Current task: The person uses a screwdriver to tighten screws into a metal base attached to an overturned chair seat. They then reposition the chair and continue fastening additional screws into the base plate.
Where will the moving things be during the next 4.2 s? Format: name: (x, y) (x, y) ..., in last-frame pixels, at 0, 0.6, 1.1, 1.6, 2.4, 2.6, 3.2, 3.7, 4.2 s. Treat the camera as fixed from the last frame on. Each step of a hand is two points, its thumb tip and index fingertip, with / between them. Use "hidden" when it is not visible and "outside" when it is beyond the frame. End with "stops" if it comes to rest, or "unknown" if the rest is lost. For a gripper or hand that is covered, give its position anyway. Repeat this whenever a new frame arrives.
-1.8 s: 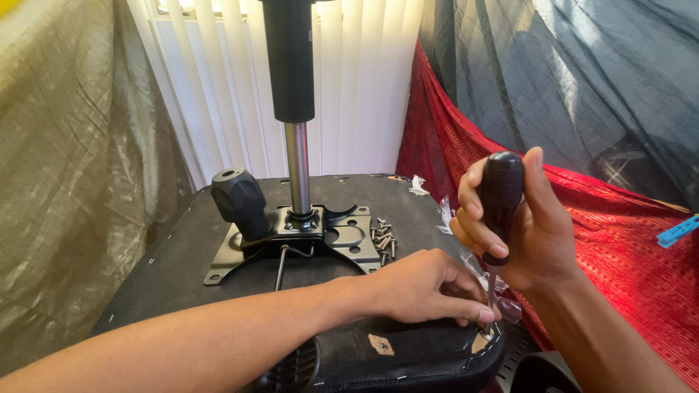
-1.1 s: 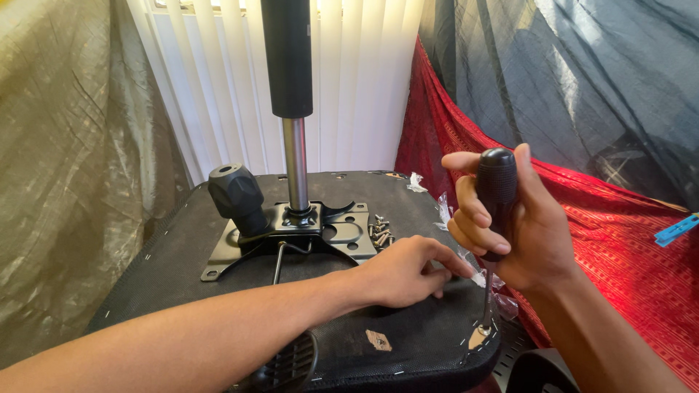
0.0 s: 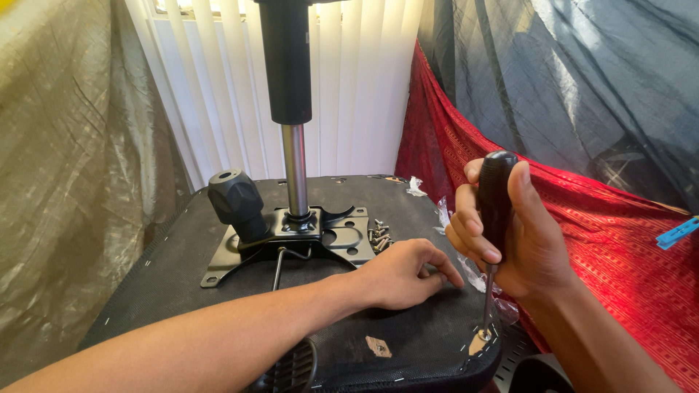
left hand: (443, 282)/(459, 286) (443, 283)/(458, 286) (443, 283)/(458, 287) (440, 283)/(457, 287) (443, 284)/(459, 288) (444, 284)/(460, 288) (470, 323)/(473, 315) (470, 322)/(471, 314) (460, 309)/(469, 308)
right hand: (534, 157)/(466, 175) (525, 153)/(451, 180) (515, 158)/(461, 189) (521, 164)/(467, 177) (525, 155)/(450, 177) (536, 157)/(467, 173) (528, 161)/(473, 218) (528, 156)/(466, 180) (531, 159)/(461, 188)

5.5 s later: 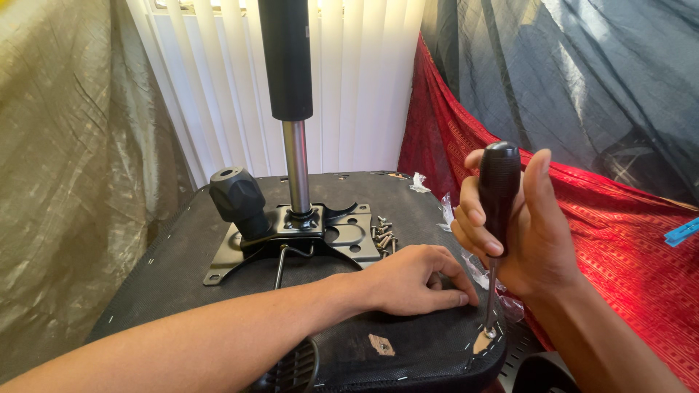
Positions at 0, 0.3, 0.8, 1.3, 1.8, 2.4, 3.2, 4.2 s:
right hand: (554, 153)/(469, 167) (531, 157)/(463, 177) (526, 154)/(457, 175) (526, 158)/(465, 179) (528, 152)/(460, 173) (526, 162)/(459, 157) (541, 153)/(477, 171) (528, 161)/(462, 166)

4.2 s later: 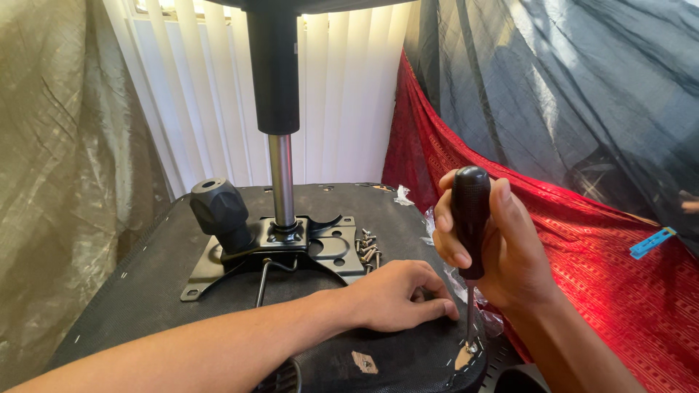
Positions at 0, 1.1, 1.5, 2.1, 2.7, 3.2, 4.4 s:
left hand: (451, 313)/(452, 315) (454, 313)/(458, 316) (451, 316)/(457, 317) (449, 316)/(454, 315) (447, 316)/(452, 316) (448, 315)/(453, 315) (466, 352)/(494, 327)
right hand: (508, 180)/(445, 183) (533, 180)/(456, 178) (525, 167)/(454, 183) (526, 168)/(443, 189) (519, 177)/(446, 174) (526, 172)/(447, 180) (524, 168)/(451, 172)

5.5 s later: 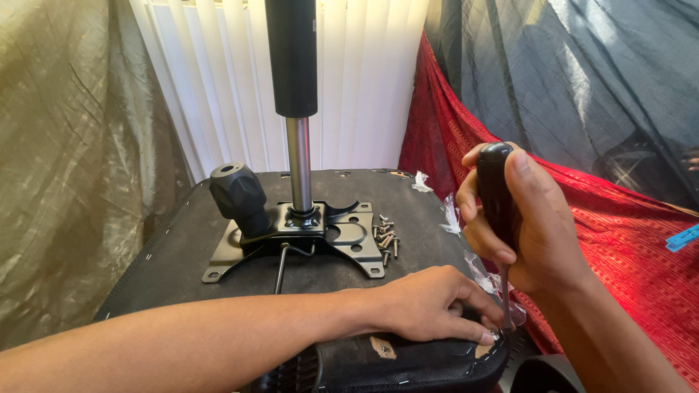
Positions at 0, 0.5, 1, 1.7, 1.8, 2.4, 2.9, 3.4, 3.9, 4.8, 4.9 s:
left hand: (489, 339)/(500, 328) (483, 338)/(488, 327) (473, 333)/(485, 328) (471, 333)/(491, 328) (472, 332)/(498, 329) (496, 318)/(498, 318) (491, 324)/(490, 319) (459, 316)/(485, 313) (456, 309)/(484, 307) stops
right hand: (527, 153)/(468, 164) (555, 145)/(491, 152) (537, 152)/(488, 158) (559, 149)/(486, 165) (563, 145)/(484, 165) (572, 151)/(482, 157) (554, 154)/(482, 161) (551, 153)/(486, 164) (568, 147)/(486, 159) (558, 153)/(478, 152) (550, 154)/(490, 157)

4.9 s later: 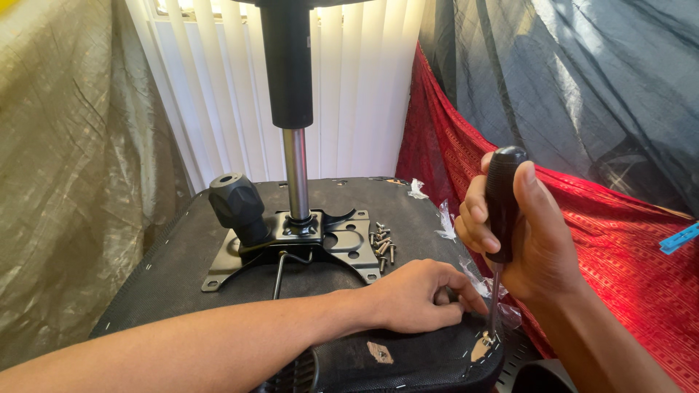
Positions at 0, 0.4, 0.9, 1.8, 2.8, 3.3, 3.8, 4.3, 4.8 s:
left hand: (454, 315)/(480, 312) (454, 314)/(481, 312) (455, 314)/(481, 312) (455, 314)/(481, 311) (472, 330)/(481, 328) stops
right hand: (539, 160)/(482, 164) (546, 155)/(469, 162) (541, 163)/(483, 179) (541, 156)/(489, 165) (543, 151)/(484, 214) (536, 163)/(479, 168) (537, 158)/(483, 168) (532, 158)/(468, 208) (539, 162)/(477, 176)

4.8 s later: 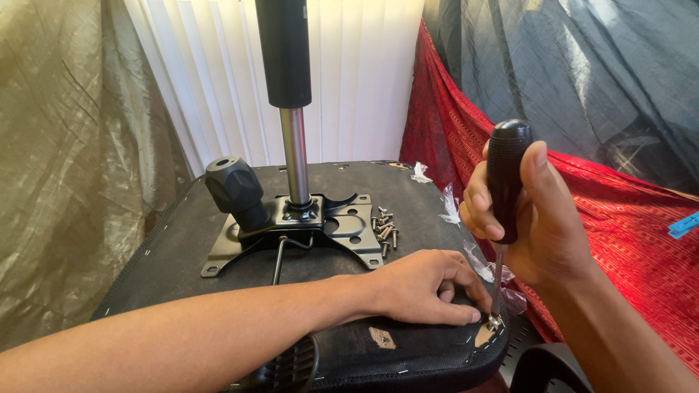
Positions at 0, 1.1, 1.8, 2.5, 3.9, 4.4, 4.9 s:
black-handled screwdriver: (505, 202) (513, 195) (510, 196) (456, 221) (416, 195) (396, 172) (404, 176)
small silver screw: (493, 322) (492, 323) (487, 298) hidden hidden hidden hidden
left hand: (473, 321)/(487, 311) (490, 327)/(478, 324) (484, 295)/(487, 289) (408, 220)/(403, 217) (211, 326)/(200, 288) stops
right hand: (553, 142)/(486, 159) (577, 129)/(502, 133) (552, 133)/(493, 145) (426, 212)/(435, 209) (383, 194)/(395, 181) (370, 179)/(383, 172) (374, 182)/(386, 178)

